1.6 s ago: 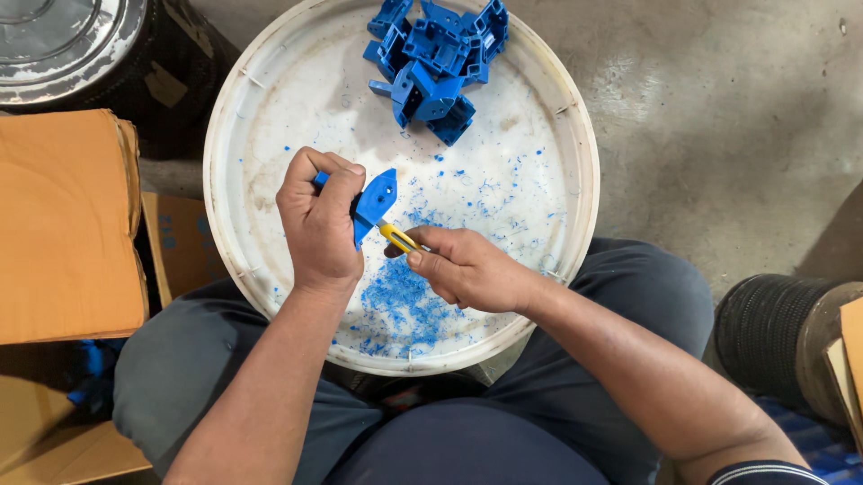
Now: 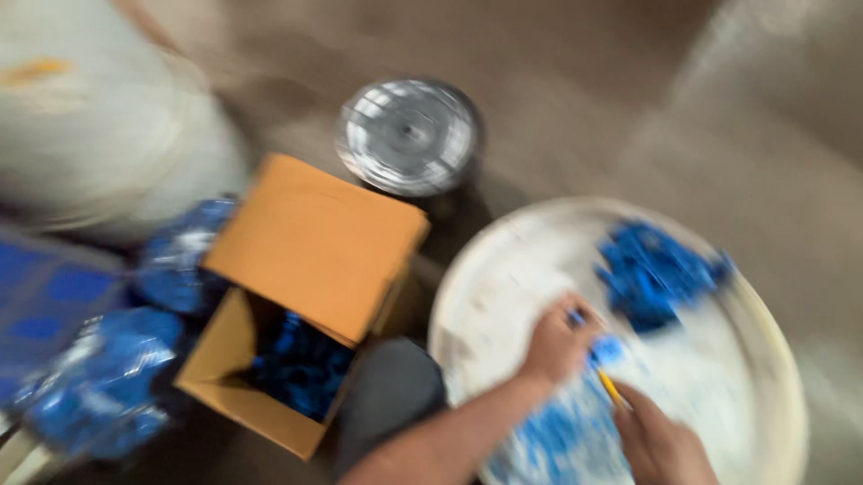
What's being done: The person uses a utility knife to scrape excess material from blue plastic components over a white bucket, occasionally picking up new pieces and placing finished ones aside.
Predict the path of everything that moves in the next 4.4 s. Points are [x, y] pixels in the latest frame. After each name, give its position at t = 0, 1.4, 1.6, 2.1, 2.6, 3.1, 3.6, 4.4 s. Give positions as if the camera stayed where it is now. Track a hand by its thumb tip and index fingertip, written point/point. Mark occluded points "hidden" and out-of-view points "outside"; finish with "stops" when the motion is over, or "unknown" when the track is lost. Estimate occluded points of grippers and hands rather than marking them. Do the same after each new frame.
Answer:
yellow utility knife: [611, 389] [603, 397] [593, 405] [603, 396] [623, 398] [614, 396] [627, 396] [634, 410]
blue plastic component: [597, 342] [596, 359] [595, 360] [595, 359] [588, 356] [596, 360] [589, 350] [603, 372]
left hand: [602, 324]/[595, 321] [595, 335]/[590, 342] [594, 334]/[589, 341] [593, 334]/[584, 342] [585, 331]/[580, 338] [595, 335]/[586, 343] [588, 323]/[582, 334] [624, 429]/[623, 373]
right hand: [613, 411]/[615, 385] [615, 417]/[600, 382] [611, 428]/[588, 392] [610, 426]/[606, 386] [620, 419]/[620, 381] [619, 422]/[612, 388] [628, 420]/[625, 398] [637, 422]/[632, 398]

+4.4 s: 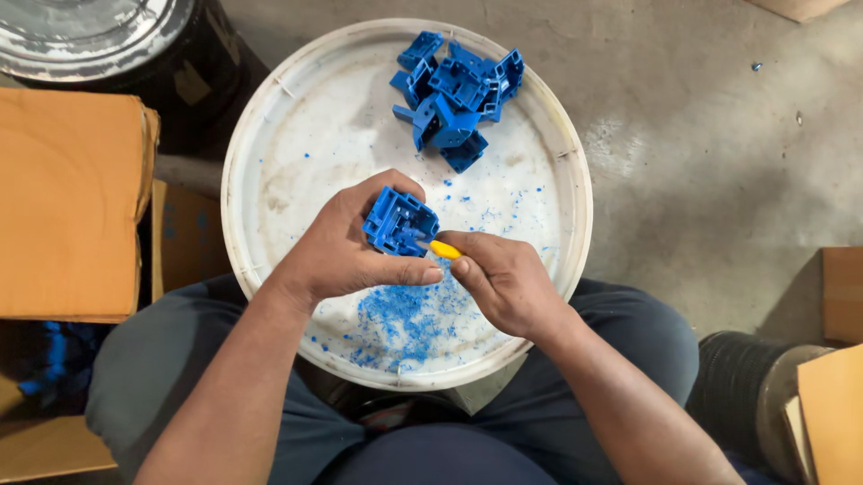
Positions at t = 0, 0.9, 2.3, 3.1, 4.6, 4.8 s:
yellow utility knife: [445, 249] [429, 257] [438, 231] [444, 243] stops
blue plastic component: [399, 224] [409, 239] [411, 224] stops
left hand: [434, 278]/[423, 215] [432, 288]/[433, 235] [463, 255]/[427, 208] [453, 272]/[437, 216] stops

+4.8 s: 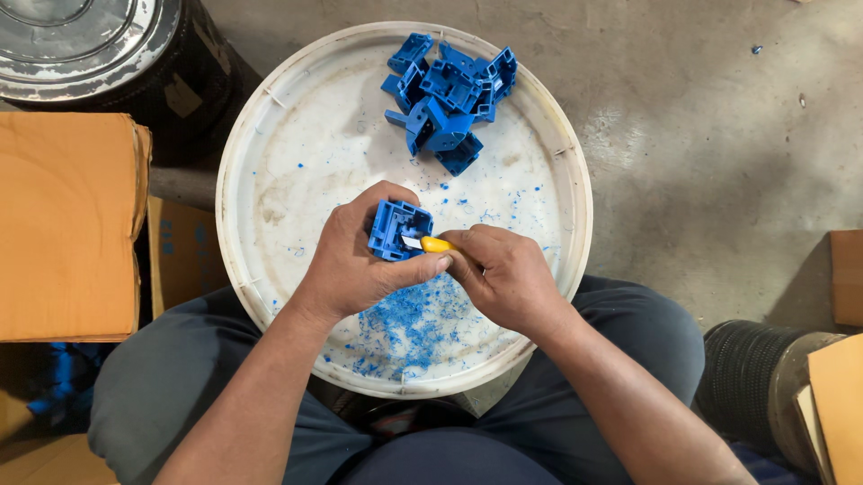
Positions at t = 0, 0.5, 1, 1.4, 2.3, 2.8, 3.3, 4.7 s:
left hand: [445, 268]/[422, 222] [443, 268]/[423, 223] [444, 256]/[418, 213] [425, 248]/[411, 202] [426, 253]/[421, 211] [425, 255]/[422, 214] [426, 257]/[421, 214] [452, 257]/[413, 209]
right hand: [442, 260]/[441, 237] [443, 260]/[442, 239] [444, 251]/[441, 230] [447, 241]/[447, 237] [445, 244]/[445, 244] [442, 245]/[445, 244] [442, 247]/[445, 246] [449, 237]/[447, 258]

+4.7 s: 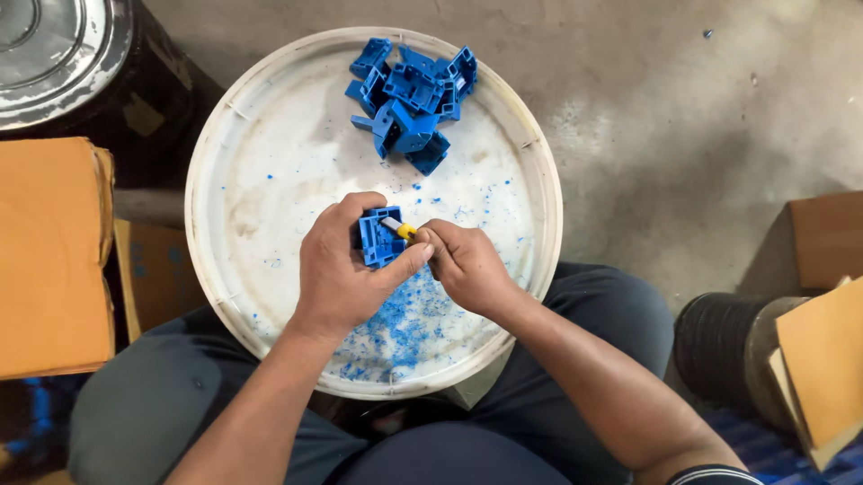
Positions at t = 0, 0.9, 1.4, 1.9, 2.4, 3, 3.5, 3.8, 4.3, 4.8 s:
yellow utility knife: [406, 232] [395, 237] [404, 222] [407, 234] [406, 236] [404, 234] [404, 237] [404, 235] [402, 238] [400, 248]
left hand: [427, 254]/[382, 207] [427, 249]/[388, 217] [421, 241]/[384, 208] [422, 255]/[387, 212] [423, 254]/[388, 214] [422, 253]/[389, 210] [421, 254]/[390, 210] [421, 253]/[388, 212] [417, 256]/[389, 216] [406, 266]/[391, 217]
right hand: [423, 232]/[424, 253] [413, 251]/[410, 248] [416, 237]/[413, 243] [420, 250]/[409, 219] [420, 253]/[406, 225] [422, 251]/[406, 223] [420, 252]/[404, 224] [419, 253]/[403, 224] [415, 250]/[413, 245] [409, 258]/[403, 249]

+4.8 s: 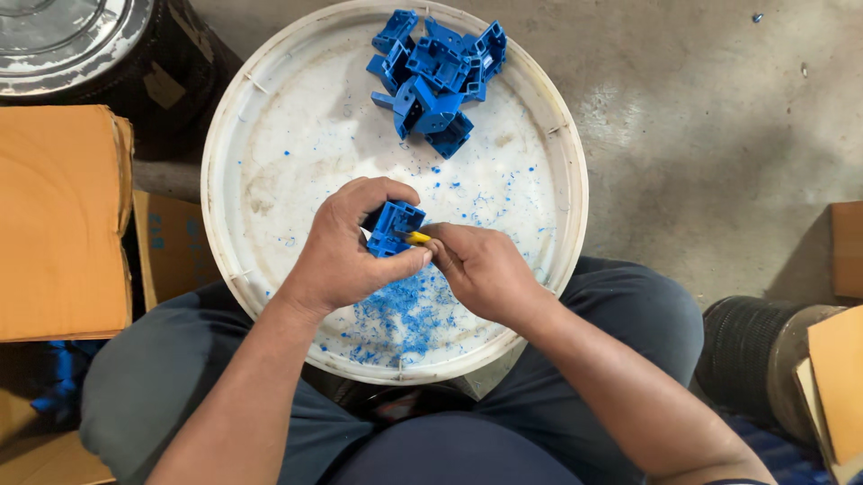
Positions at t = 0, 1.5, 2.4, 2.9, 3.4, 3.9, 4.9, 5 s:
left hand: [424, 256]/[412, 205] [424, 265]/[416, 215] [425, 268]/[415, 216] [423, 276]/[414, 225] [433, 267]/[415, 210] [428, 269]/[414, 213] [423, 271]/[413, 215] [421, 271]/[413, 217]

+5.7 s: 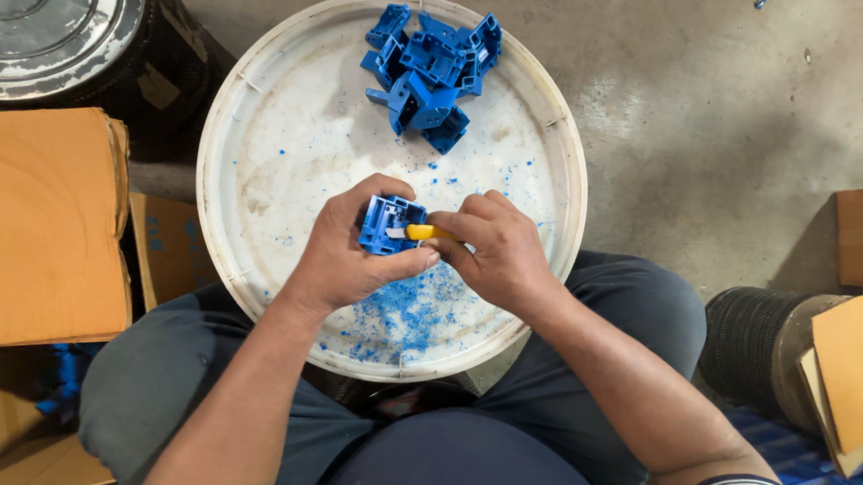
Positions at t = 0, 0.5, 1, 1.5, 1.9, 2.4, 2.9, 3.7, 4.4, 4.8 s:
yellow utility knife: [421, 232] [454, 209] [440, 185] [487, 204] [463, 252] [469, 259] [452, 275] [480, 244] [484, 183] [479, 234]
blue plastic component: [391, 225] [387, 225] [400, 248] [442, 250] [415, 260] [403, 253] [405, 269] hidden hidden hidden
blue plastic component: [445, 131] [445, 131] [445, 131] [445, 131] [445, 131] [445, 131] [445, 131] [445, 131] [444, 202] [432, 253]
left hand: [434, 262]/[416, 209] [424, 272]/[403, 200] [426, 299]/[403, 236] [450, 278]/[410, 213] [386, 226]/[395, 214] [419, 232]/[409, 223] [426, 253]/[411, 246] [218, 323]/[179, 329] [422, 261]/[403, 231] [428, 238]/[430, 225]
right hand: [433, 246]/[433, 221] [441, 238]/[448, 208] [434, 219]/[427, 188] [465, 226]/[460, 205] [437, 280]/[440, 245] [478, 272]/[458, 243] [467, 266]/[456, 277] [470, 254]/[467, 249] [464, 192]/[483, 193] [454, 249]/[464, 241]

